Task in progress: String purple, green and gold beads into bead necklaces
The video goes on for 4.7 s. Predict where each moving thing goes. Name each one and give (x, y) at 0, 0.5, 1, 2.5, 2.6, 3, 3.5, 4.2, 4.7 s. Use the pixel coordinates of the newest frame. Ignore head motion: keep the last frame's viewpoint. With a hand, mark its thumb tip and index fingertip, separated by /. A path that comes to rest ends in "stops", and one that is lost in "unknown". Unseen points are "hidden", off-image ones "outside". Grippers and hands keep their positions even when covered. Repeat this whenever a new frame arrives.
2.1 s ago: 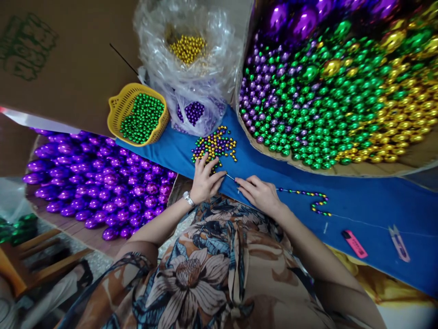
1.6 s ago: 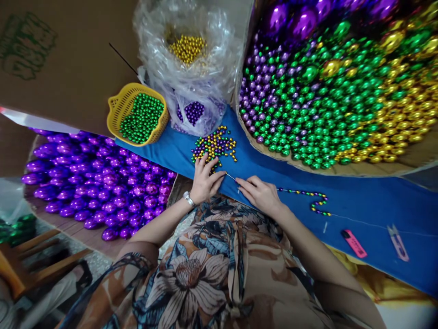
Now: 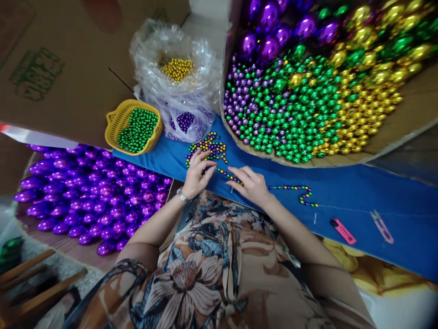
strand of small purple, green and gold beads: (287, 187) (293, 189) (266, 170) (344, 197) stops
threaded beading needle: (224, 173) (239, 178) (272, 166) hidden hidden (320, 167) (306, 151) (315, 147) (317, 146)
small purple bead: hidden hidden hidden hidden hidden (270, 96) (293, 115) (321, 156) (323, 157)
left hand: (215, 168)/(215, 165) (229, 170)/(227, 171) (259, 170)/(257, 168) (252, 85)/(254, 82) (254, 98)/(256, 94) (272, 104)/(272, 101) (296, 111)/(296, 108) (296, 84)/(298, 66) (307, 90)/(314, 90)
right hand: (229, 183)/(228, 169) (247, 191)/(246, 173) (287, 183)/(279, 168) unknown

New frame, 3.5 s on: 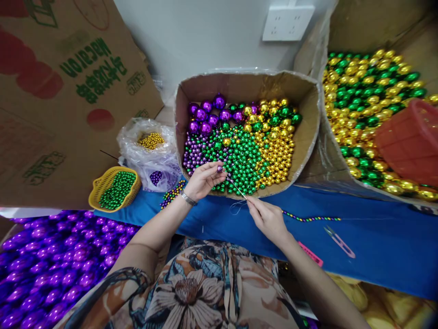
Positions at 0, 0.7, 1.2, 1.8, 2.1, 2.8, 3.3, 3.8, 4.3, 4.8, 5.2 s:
threaded beading needle: (239, 190) (246, 186) (246, 185) (242, 185) (243, 186) (247, 191) (270, 200) (276, 203) (266, 183) (257, 184) (256, 186)
small purple bead: (220, 169) (252, 191) (252, 192) (250, 193) (250, 195) (251, 197) (273, 205) (279, 208) (277, 205) (270, 206) (268, 206)
medium green bead: hidden hidden (225, 160) (234, 172) (234, 175) (243, 182) (267, 195) (274, 198) (272, 195) (264, 196) (263, 197)
small gold bead: hidden hidden hidden hidden hidden hidden hidden hidden (264, 173) (253, 173) (250, 176)
left hand: (219, 167)/(222, 164) (225, 147)/(223, 138) (221, 155)/(228, 153) (235, 174)/(234, 164) (238, 180)/(234, 168) (246, 188)/(244, 176) (273, 177)/(274, 180) (280, 169)/(282, 169) (263, 170)/(263, 169) (251, 168)/(251, 171) (249, 170)/(251, 173)
right hand: (251, 205)/(244, 198) (256, 199)/(252, 195) (258, 200)/(253, 195) (255, 201)/(253, 196) (255, 202)/(251, 198) (256, 204)/(251, 200) (277, 213)/(271, 208) (282, 216)/(277, 211) (281, 214)/(275, 209) (274, 214)/(269, 208) (273, 215)/(269, 209)

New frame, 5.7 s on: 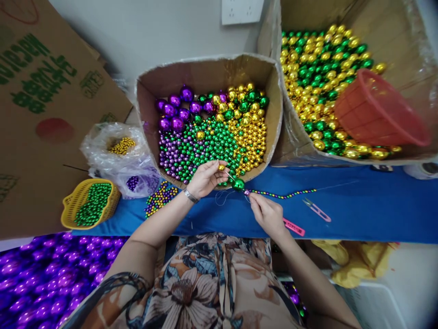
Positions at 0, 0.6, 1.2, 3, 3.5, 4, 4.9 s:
strand of small purple, green and gold beads: (284, 197) (284, 197) (284, 197) (273, 194) (276, 198) stops
threaded beading needle: (232, 176) (221, 191) (223, 196) hidden (244, 179) (227, 181) (227, 183)
small purple bead: (246, 193) (236, 204) hidden hidden hidden hidden hidden
medium green bead: (238, 186) (230, 200) (233, 214) (234, 199) (234, 195) stops
small gold bead: (221, 168) (225, 196) (228, 212) (228, 199) (223, 194) stops
large purple bead: hidden hidden (175, 125) (175, 125) (179, 121) (192, 150) (207, 170)
left hand: (221, 163)/(226, 164) (221, 190)/(221, 191) (182, 162)/(166, 155) (231, 208)/(233, 209) (187, 128)/(179, 116) (188, 146)/(193, 138) (210, 172)/(208, 155)
right hand: (252, 200)/(247, 195) (241, 209)/(239, 204) (232, 206)/(227, 204) unknown

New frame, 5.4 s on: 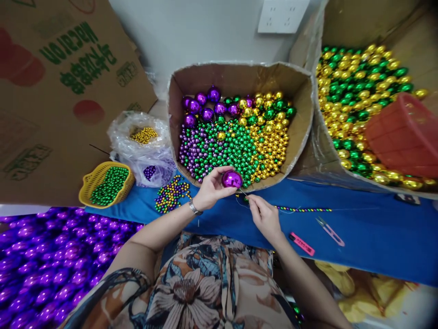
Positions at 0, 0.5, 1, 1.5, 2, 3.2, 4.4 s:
threaded beading needle: (243, 192) (242, 194) (241, 195) (249, 199) (252, 198) (232, 199) (244, 190)
large purple bead: (231, 180) (230, 183) (229, 185) (243, 192) (247, 191) (237, 210) (247, 217)
left hand: (236, 192)/(232, 169) (235, 193)/(232, 171) (232, 189)/(231, 173) (217, 174)/(218, 163) (216, 161)/(220, 159) (232, 202)/(234, 200) (231, 141)/(231, 134)
right hand: (251, 202)/(245, 198) (250, 203)/(244, 199) (248, 204)/(242, 202) (252, 204)/(246, 203) (255, 203)/(250, 202) (243, 216)/(240, 215) (254, 204)/(248, 194)

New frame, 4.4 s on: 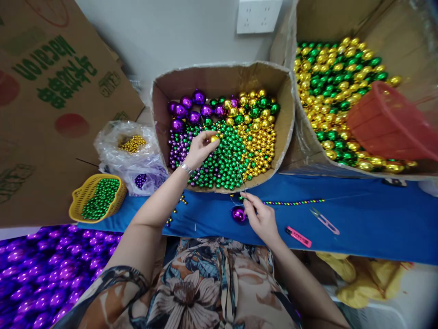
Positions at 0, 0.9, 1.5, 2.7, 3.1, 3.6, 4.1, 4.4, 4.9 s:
threaded beading needle: (236, 189) (233, 190) (231, 188) (238, 181) (230, 189) (229, 187) (236, 185) (244, 202) (233, 176)
medium gold bead: (215, 140) (216, 167) (220, 175) (244, 188) (237, 197) (236, 195) (243, 193) (237, 196) (245, 194)
small purple bead: hidden hidden hidden hidden (217, 171) (217, 174) (225, 174) (231, 187) (240, 186)
left hand: (219, 143)/(218, 135) (215, 162)/(216, 160) (221, 173)/(218, 167) (193, 155)/(193, 152) (217, 169)/(218, 165) (217, 174)/(219, 168) (227, 174)/(224, 167) (233, 185)/(230, 177) (229, 164)/(238, 162)
right hand: (246, 203)/(240, 194) (243, 206)/(236, 198) (240, 204)/(234, 197) (248, 201)/(243, 197) (244, 208)/(239, 202) (244, 207)/(239, 202) (250, 204)/(244, 199) (246, 205)/(238, 202) (250, 205)/(244, 204)

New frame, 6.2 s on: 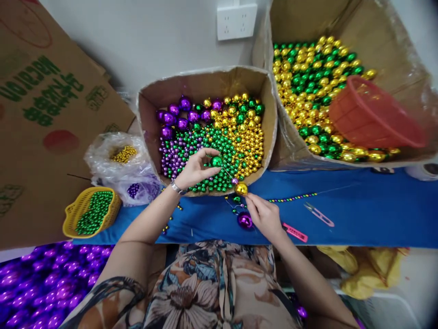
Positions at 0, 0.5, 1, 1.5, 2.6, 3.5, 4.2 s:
threaded beading needle: (229, 174) (228, 175) (230, 181) (244, 201) (241, 206) (234, 172) (232, 193)
medium gold bead: (242, 189) (241, 191) (240, 192) (239, 195) (236, 199) (248, 200) (240, 202)
small purple bead: (235, 181) (234, 183) (234, 185) (233, 188) (233, 192) (244, 191) (234, 195)
medium green bead: (216, 163) (217, 166) (222, 176) (221, 181) (228, 185) (239, 181) (226, 187)
small gold bead: hidden hidden hidden hidden hidden (226, 164) (221, 179)
left hand: (220, 170)/(219, 154) (220, 175)/(220, 159) (224, 182)/(224, 167) (224, 187)/(223, 173) (229, 189)/(231, 177) (227, 160)/(228, 160) (221, 182)/(221, 178)
right hand: (248, 201)/(244, 196) (249, 202)/(244, 197) (247, 203)/(243, 199) (248, 205)/(243, 201) (242, 209)/(241, 196) (254, 209)/(254, 196) (248, 211)/(246, 199)

